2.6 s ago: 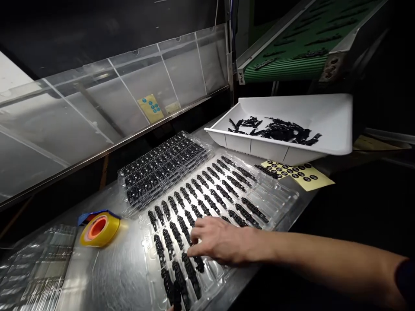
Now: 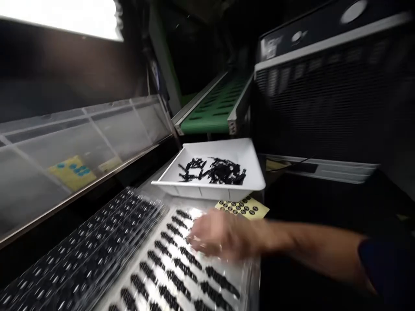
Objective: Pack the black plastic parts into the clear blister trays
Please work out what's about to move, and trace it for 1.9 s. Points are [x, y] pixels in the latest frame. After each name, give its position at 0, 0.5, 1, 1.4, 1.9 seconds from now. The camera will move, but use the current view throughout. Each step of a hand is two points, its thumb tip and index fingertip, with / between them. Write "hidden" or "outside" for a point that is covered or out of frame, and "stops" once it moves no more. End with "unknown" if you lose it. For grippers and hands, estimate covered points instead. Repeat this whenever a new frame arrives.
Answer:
few black plastic parts: hidden [217, 161] [225, 157] [195, 221] [204, 238]
right hand: [205, 236]/[194, 231] [220, 167]/[217, 160] [224, 160]/[221, 157] [203, 220]/[196, 221] [209, 230]/[207, 225]

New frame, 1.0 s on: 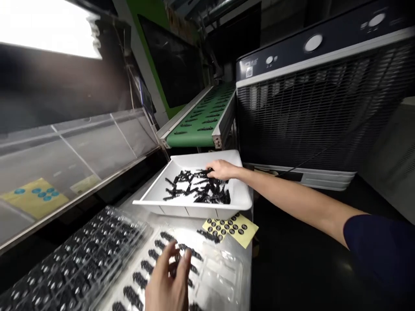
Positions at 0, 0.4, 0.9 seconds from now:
few black plastic parts: [210, 173] [173, 255] [185, 274]
right hand: [208, 176]/[206, 172] [182, 254]/[174, 256] [190, 265]/[189, 256]

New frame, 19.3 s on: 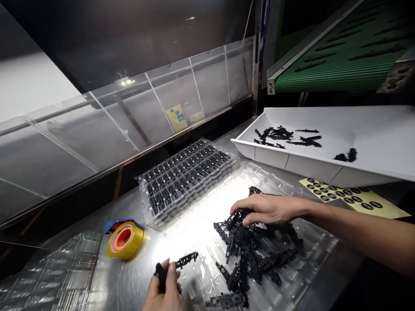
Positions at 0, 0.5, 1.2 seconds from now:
black plastic part: [178, 263] [177, 242] [175, 237]
black plastic part: hidden [201, 234] [184, 229]
left hand: [168, 257]/[165, 260] [180, 247]/[179, 241] [183, 230]/[180, 232]
right hand: [243, 224]/[229, 215] [202, 228]/[200, 229] [177, 231]/[174, 227]

